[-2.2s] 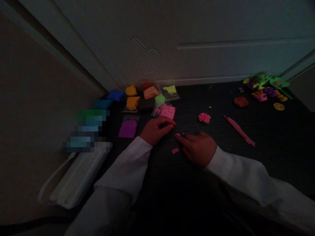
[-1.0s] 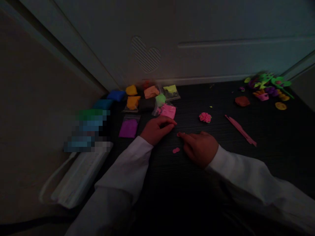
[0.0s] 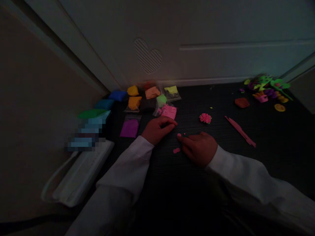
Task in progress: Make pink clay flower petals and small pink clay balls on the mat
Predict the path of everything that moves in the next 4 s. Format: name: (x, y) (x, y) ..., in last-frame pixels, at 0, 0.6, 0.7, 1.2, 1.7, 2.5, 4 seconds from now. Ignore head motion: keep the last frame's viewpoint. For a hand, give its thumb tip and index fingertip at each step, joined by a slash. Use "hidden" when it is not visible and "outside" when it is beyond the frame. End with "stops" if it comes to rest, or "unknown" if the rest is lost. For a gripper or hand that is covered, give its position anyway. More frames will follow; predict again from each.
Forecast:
left hand: (174, 126)/(177, 125) (176, 130)/(178, 128) (177, 132)/(179, 130) (180, 136)/(182, 134) (181, 136)/(181, 132) (182, 137)/(181, 130) (180, 134)/(181, 132)
right hand: (183, 146)/(178, 137) (185, 144)/(179, 136) (186, 141)/(181, 135) (188, 136)/(184, 132) stops

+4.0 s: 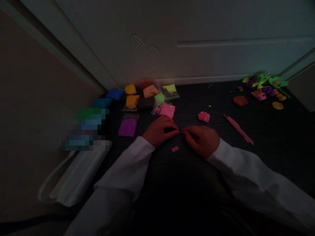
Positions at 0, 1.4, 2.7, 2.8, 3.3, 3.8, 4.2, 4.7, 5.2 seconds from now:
left hand: (179, 133)/(179, 131) (180, 130)/(182, 130) (179, 127)/(179, 120) (177, 125)/(179, 116) (179, 129)/(180, 114) (179, 129)/(180, 115) (180, 132)/(180, 116) stops

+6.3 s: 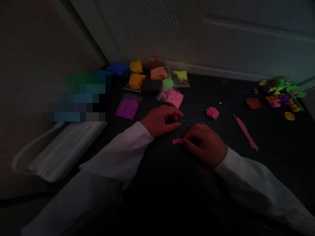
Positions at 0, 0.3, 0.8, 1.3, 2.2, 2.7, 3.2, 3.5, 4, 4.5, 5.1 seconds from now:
left hand: (179, 125)/(182, 116) (179, 129)/(179, 125) (179, 130)/(179, 125) (179, 130)/(180, 126) (177, 129)/(180, 126) (177, 128)/(180, 126) (177, 127)/(180, 126) (177, 127)/(179, 126) (176, 126)/(179, 125) (177, 124)/(181, 122) (178, 123)/(182, 121)
right hand: (186, 140)/(185, 141) (185, 139)/(184, 140) (184, 139)/(184, 140) (184, 140)/(184, 140) (188, 140)/(185, 138) (188, 141)/(183, 140) (188, 141)/(184, 141) (186, 143)/(180, 141) (187, 141)/(181, 140) (189, 129)/(188, 126) (188, 131)/(185, 126)

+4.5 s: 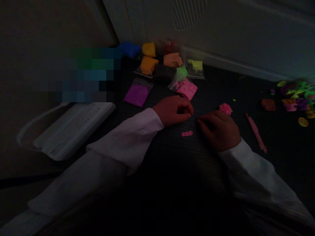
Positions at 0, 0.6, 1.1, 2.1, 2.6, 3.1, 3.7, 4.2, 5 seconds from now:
right hand: (201, 123)/(199, 119) (199, 125)/(195, 120) (203, 129)/(196, 120) (201, 130)/(195, 122) (200, 130)/(195, 122) (201, 130)/(194, 121) (202, 129)/(195, 121) (202, 130)/(195, 121) (205, 126)/(197, 116)

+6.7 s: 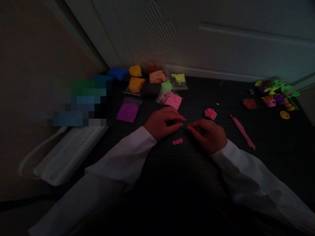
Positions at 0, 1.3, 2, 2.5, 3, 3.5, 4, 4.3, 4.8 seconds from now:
left hand: (182, 124)/(186, 121) (183, 122)/(186, 115) (184, 123)/(188, 116) (184, 124)/(190, 116) (185, 125)/(190, 118) (186, 126)/(190, 117) (184, 123)/(187, 113) stops
right hand: (190, 130)/(189, 128) (189, 127)/(188, 124) (190, 125)/(189, 121) (189, 126)/(188, 123) (189, 126)/(188, 120) (188, 128)/(186, 122) (191, 127)/(189, 124) (193, 127)/(191, 122) (190, 129)/(188, 122)

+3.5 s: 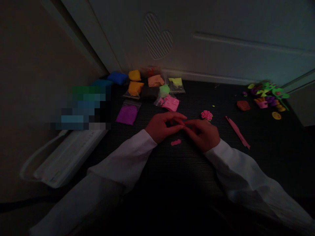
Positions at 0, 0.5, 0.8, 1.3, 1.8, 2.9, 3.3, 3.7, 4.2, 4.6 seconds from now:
left hand: (183, 127)/(187, 118) (182, 124)/(184, 115) (182, 124)/(185, 114) (184, 125)/(184, 113) (183, 124)/(183, 113) (184, 127)/(185, 115) (184, 127)/(186, 113) (183, 127)/(185, 113) (183, 129)/(187, 116) (183, 129)/(187, 116)

